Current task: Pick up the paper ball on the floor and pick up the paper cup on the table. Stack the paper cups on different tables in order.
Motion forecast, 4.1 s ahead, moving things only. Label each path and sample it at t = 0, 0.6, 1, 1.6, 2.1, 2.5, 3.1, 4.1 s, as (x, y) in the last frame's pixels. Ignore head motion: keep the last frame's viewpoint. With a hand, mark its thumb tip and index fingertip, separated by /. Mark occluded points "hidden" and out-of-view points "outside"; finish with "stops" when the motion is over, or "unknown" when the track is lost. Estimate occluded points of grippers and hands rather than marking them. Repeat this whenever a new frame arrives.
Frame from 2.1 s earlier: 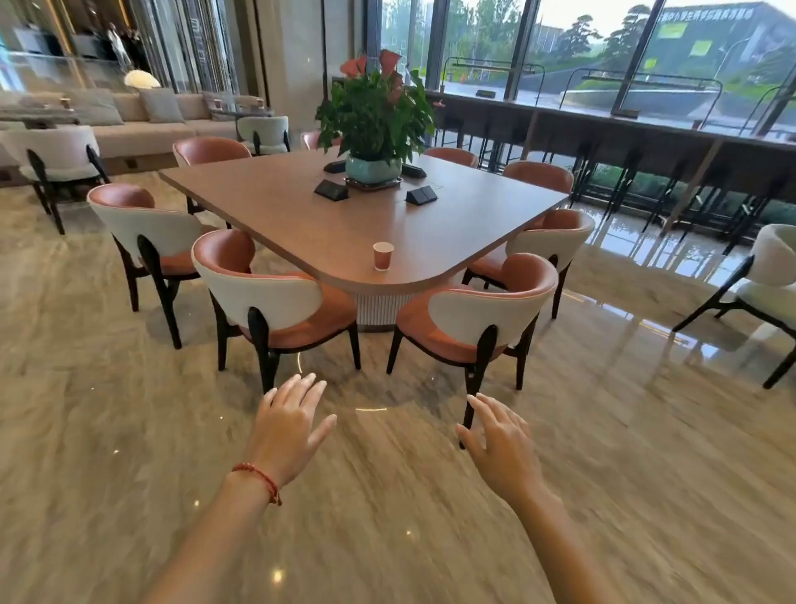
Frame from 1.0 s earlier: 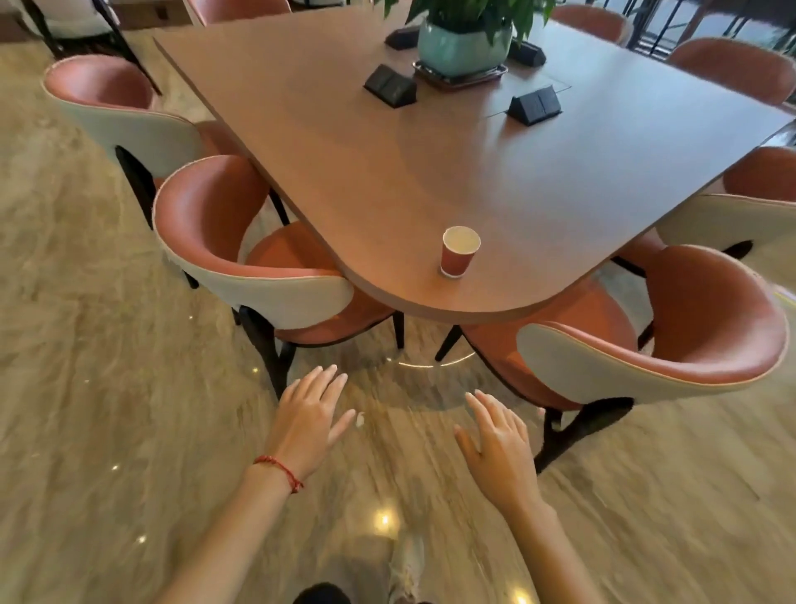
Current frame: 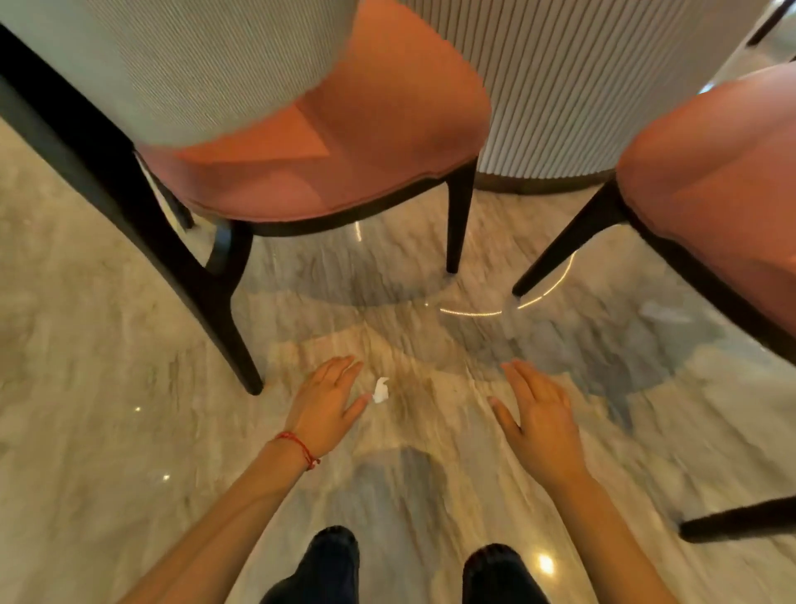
crumpled white paper ball: (381, 390) (382, 384) (385, 386) (335, 312) hidden hidden hidden hidden
left hand: (368, 392)/(359, 358) (391, 385)/(382, 388) (389, 387)/(387, 385) (346, 308)/(346, 298) unknown
right hand: (492, 386)/(503, 366) (470, 397)/(478, 385) (468, 394)/(476, 370) (510, 311)/(520, 282) unknown

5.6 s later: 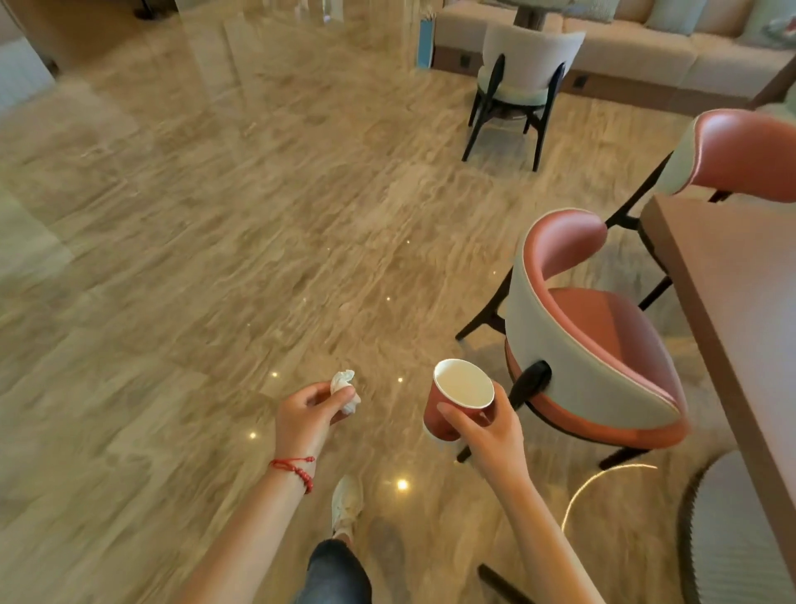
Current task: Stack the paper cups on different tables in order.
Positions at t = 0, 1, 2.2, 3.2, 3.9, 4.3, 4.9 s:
crumpled white paper ball: (346, 391) (374, 128) (395, 19) outside outside outside outside
red paper cup: (458, 397) (432, 147) (435, 40) (444, 3) outside outside outside
left hand: (352, 390)/(351, 392) (376, 127)/(376, 126) (397, 20)/(397, 19) outside outside outside outside
right hand: (438, 409)/(468, 376) (419, 125)/(434, 118) (426, 20)/(434, 17) outside outside outside outside

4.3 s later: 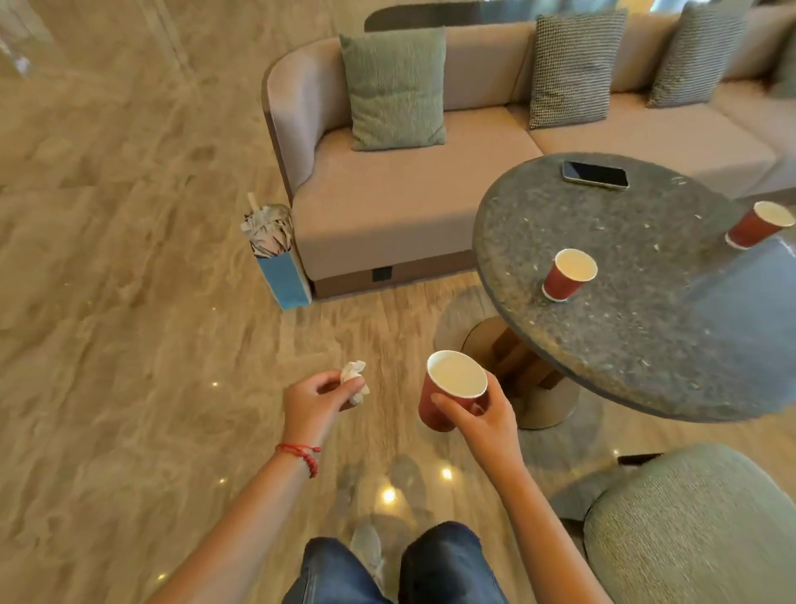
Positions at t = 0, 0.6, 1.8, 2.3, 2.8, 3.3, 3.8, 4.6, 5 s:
crumpled white paper ball: (354, 381) (482, 281) (549, 214) (541, 218) (569, 239) (614, 334) outside hidden hidden
red paper cup: (451, 389) (563, 314) (603, 244) (586, 259) (613, 279) (630, 415) outside hidden hidden
red paper cup: (568, 275) (568, 275) (568, 275) (568, 275) (583, 300) (589, 420) outside outside hidden
left hand: (360, 379)/(361, 381) (489, 280)/(485, 281) (554, 218)/(556, 212) (547, 221)/(549, 215) (575, 243)/(577, 237) (618, 343)/(624, 339) outside unknown
right hand: (433, 398)/(460, 367) (541, 315)/(575, 302) (577, 241)/(623, 241) (556, 258)/(605, 255) (590, 265)/(623, 288) (599, 390)/(643, 419) outside unknown

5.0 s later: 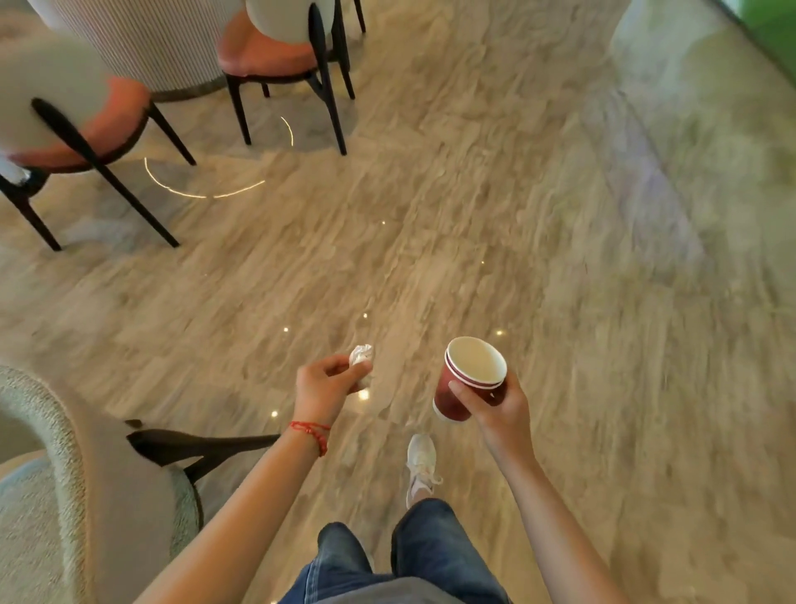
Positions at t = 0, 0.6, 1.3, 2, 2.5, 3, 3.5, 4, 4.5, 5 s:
crumpled white paper ball: (361, 359) (362, 193) (233, 108) (100, 110) outside outside outside outside outside outside
red paper cup: (473, 369) (446, 181) (289, 87) (141, 81) outside outside outside outside outside outside
red paper cup: (463, 391) (442, 187) (290, 87) (145, 72) outside outside outside outside outside outside
left hand: (369, 362)/(367, 362) (368, 193)/(368, 194) (237, 107)/(238, 103) (102, 109)/(96, 103) outside outside outside outside outside outside
right hand: (449, 385)/(473, 360) (429, 196)/(446, 179) (284, 103)/(287, 86) (150, 98)/(136, 78) outside outside outside outside outside outside

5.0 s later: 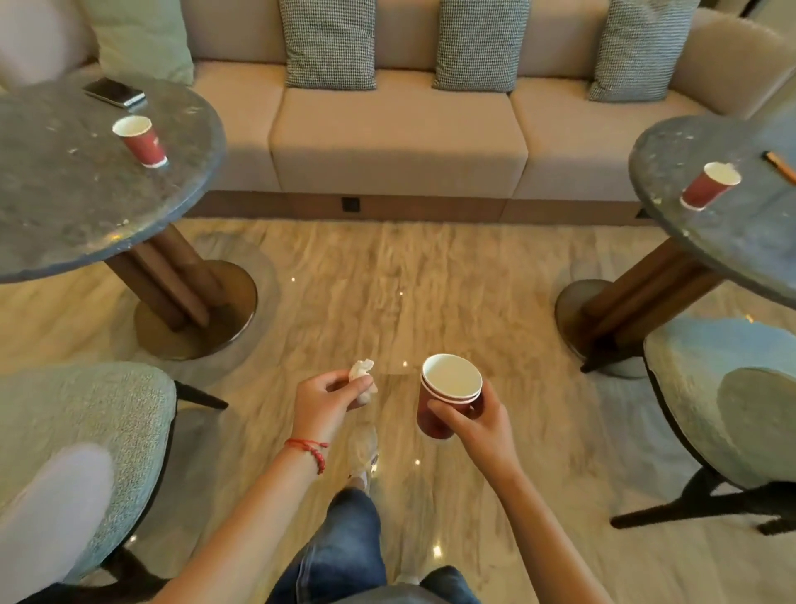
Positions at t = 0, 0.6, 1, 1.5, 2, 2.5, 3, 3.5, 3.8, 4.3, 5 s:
crumpled white paper ball: (362, 381) (333, 205) (333, 157) (290, 148) (195, 159) (136, 155) (119, 164) (120, 175) (117, 174) (167, 139) (339, 91)
red paper cup: (450, 382) (413, 201) (399, 137) (334, 116) (234, 121) (155, 102) (120, 115) (140, 144) (140, 141) (205, 107) (384, 91)
red paper cup: (444, 407) (407, 217) (398, 151) (340, 128) (244, 132) (165, 114) (132, 125) (142, 138) (148, 146) (207, 115) (380, 97)
red paper cup: (142, 142) (142, 142) (142, 142) (142, 142) (142, 142) (142, 142) (142, 142) (147, 146) (150, 149) (207, 122) (375, 103)
left hand: (372, 376)/(370, 374) (339, 203)/(338, 205) (337, 154)/(336, 156) (291, 145)/(289, 144) (195, 155)/(193, 155) (137, 153)/(134, 150) (121, 165)/(116, 159) (121, 175)/(116, 170) (118, 173)/(113, 170) (169, 136)/(169, 137) (342, 91)/(340, 88)
right hand: (430, 409)/(451, 374) (396, 214)/(414, 199) (390, 148)/(400, 134) (333, 128)/(330, 114) (236, 133)/(230, 116) (156, 116)/(153, 98) (128, 130)/(117, 109) (150, 164)/(129, 133) (146, 160)/(134, 133) (202, 126)/(205, 102) (369, 104)/(385, 90)

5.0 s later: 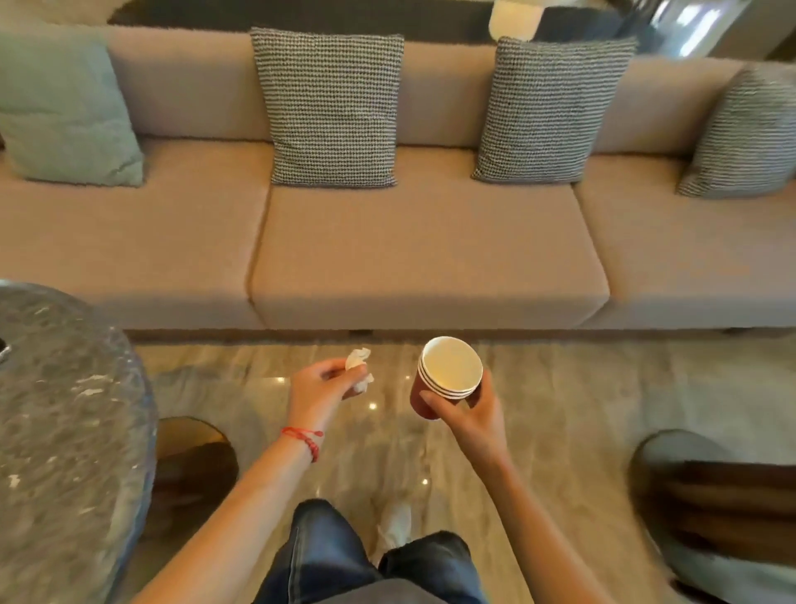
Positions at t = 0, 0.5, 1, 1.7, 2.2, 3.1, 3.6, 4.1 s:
crumpled white paper ball: (359, 369) (553, 354) (660, 393) outside outside outside outside outside
red paper cup: (450, 367) (631, 414) (722, 490) outside outside outside outside outside
red paper cup: (442, 384) (613, 421) (695, 484) outside outside hidden hidden hidden
red paper cup: (432, 397) (588, 426) (661, 476) outside outside hidden hidden hidden
left hand: (366, 366)/(363, 362) (559, 357)/(561, 356) (670, 400)/(669, 395) outside outside outside outside outside
right hand: (420, 398)/(452, 365) (583, 415)/(640, 411) (667, 459)/(734, 492) outside outside outside outside outside

